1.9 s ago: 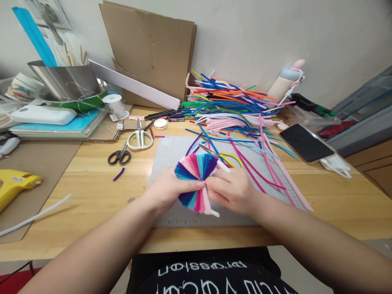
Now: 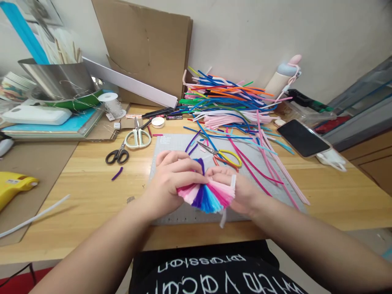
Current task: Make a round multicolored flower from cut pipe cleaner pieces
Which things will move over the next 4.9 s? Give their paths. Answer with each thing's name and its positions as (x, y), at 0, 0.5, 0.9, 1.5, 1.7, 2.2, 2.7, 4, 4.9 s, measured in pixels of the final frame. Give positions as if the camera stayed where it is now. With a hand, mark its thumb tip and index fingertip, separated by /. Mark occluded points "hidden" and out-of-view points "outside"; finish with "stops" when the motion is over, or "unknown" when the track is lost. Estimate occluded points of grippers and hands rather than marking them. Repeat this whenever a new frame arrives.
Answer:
multicolored pipe cleaner flower: (207, 191) (196, 185) (202, 186) (199, 180) (197, 179) (198, 177) (196, 172) stops
left hand: (201, 183)/(209, 178) (205, 184)/(208, 177) (202, 185)/(204, 180) (201, 173)/(209, 169) (207, 183)/(212, 168) (206, 184)/(212, 167) (205, 179)/(210, 164) (198, 172)/(202, 170) (202, 176)/(205, 172)
right hand: (208, 177)/(211, 182) (211, 188)/(207, 191) (206, 180)/(211, 186) (217, 187)/(209, 187) (213, 190)/(206, 189) (212, 190)/(205, 190) (210, 182)/(203, 182) (202, 178)/(205, 186) (205, 178)/(206, 186)

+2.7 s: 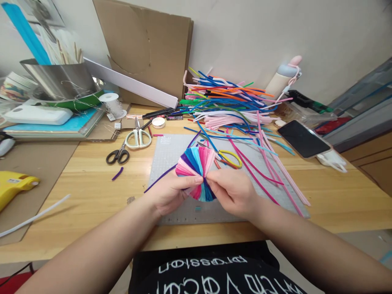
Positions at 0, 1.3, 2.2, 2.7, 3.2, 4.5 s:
multicolored pipe cleaner flower: (197, 172) (195, 169) (196, 171) (200, 185) (197, 172) (196, 188)
left hand: (205, 179)/(211, 164) (199, 172)/(202, 170) (203, 177)/(206, 172) (203, 179)/(211, 172) (204, 194)/(201, 186) (207, 185)/(209, 177)
right hand: (211, 182)/(203, 183) (203, 179)/(205, 186) (205, 179)/(206, 186) (217, 185)/(206, 184) (213, 185)/(215, 196) (215, 186)/(207, 187)

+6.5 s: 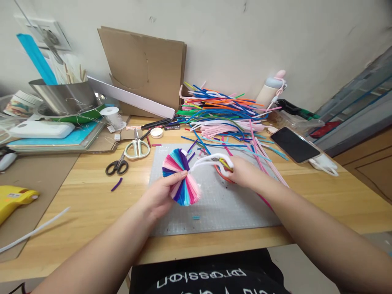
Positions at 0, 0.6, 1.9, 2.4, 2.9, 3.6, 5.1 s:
multicolored pipe cleaner flower: (181, 177) (188, 175) (217, 182) (216, 180) (214, 178) (201, 184) (199, 188)
pliers with yellow and red handles: (224, 166) (236, 201) (242, 209) (239, 208) (236, 206) (231, 172) (231, 172)
left hand: (189, 172)/(191, 170) (195, 171)/(196, 175) (226, 179)/(223, 175) (225, 177)/(222, 176) (223, 174)/(219, 173) (213, 180)/(213, 180) (203, 184)/(201, 178)
right hand: (223, 171)/(224, 169) (225, 216)/(235, 205) (226, 206)/(226, 212) (225, 206)/(225, 212) (219, 205)/(223, 213) (220, 178)/(220, 183) (199, 187)/(200, 187)

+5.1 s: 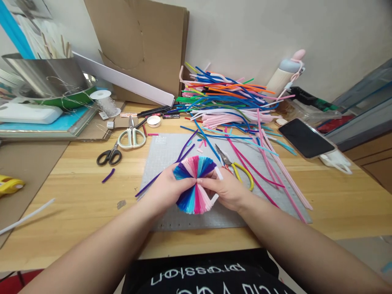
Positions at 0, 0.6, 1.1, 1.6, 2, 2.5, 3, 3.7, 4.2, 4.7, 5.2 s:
multicolored pipe cleaner flower: (196, 184) (197, 181) (196, 176) (199, 166) (205, 179) (203, 184) (206, 185) (207, 188) (206, 165) (198, 182) (198, 204)
left hand: (200, 180)/(199, 172) (195, 175)/(188, 176) (196, 169)/(192, 165) (185, 173)/(185, 157) (197, 177)/(199, 172) (204, 181)/(198, 180) (205, 185)/(201, 185) (205, 186)/(202, 189) (186, 153)/(191, 160) (190, 162)/(187, 161) (204, 182)/(199, 180)
right hand: (196, 182)/(197, 182) (197, 179)/(192, 176) (202, 171)/(196, 174) (208, 167)/(203, 158) (204, 178)/(199, 171) (198, 179)/(199, 173) (201, 177)/(202, 174) (200, 177)/(200, 174) (213, 158)/(213, 150) (209, 166)/(208, 169) (207, 176)/(208, 178)

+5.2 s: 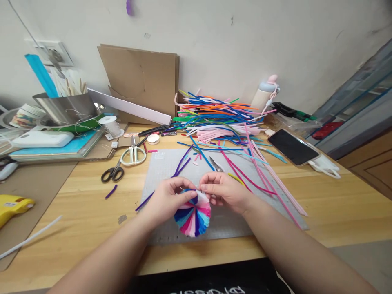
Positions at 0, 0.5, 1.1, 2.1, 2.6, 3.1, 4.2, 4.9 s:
multicolored pipe cleaner flower: (193, 213) (193, 225) (189, 226) (193, 215) (203, 215) (200, 206) (206, 186) (202, 208)
left hand: (197, 192)/(194, 191) (201, 201)/(195, 200) (202, 201)/(199, 201) (194, 188)/(192, 192) (196, 194)/(197, 195) (191, 197)/(192, 204) (194, 192)/(193, 195) (196, 194)/(193, 193)
right hand: (199, 186)/(202, 189) (196, 194)/(197, 195) (194, 190)/(192, 193) (196, 183)/(200, 189) (196, 182)/(200, 187) (199, 179)/(188, 197) (205, 181)/(204, 166) (199, 196)/(199, 197)

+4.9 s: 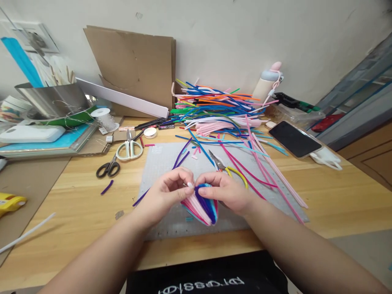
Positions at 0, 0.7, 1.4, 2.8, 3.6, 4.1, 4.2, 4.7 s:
multicolored pipe cleaner flower: (202, 203) (199, 198) (195, 200) (199, 206) (212, 214) (219, 217) (219, 217) (198, 181)
left hand: (195, 189)/(192, 188) (198, 187)/(192, 184) (194, 180)/(189, 181) (196, 200)/(193, 201) (194, 196)/(200, 199) (195, 197)/(204, 202) (195, 198)/(204, 203) (177, 181)/(186, 181)
right hand: (198, 191)/(198, 192) (194, 187)/(198, 188) (195, 180)/(195, 184) (207, 199)/(201, 201) (200, 187)/(202, 187) (200, 190)/(199, 191) (201, 190)/(199, 189) (213, 161)/(194, 168)

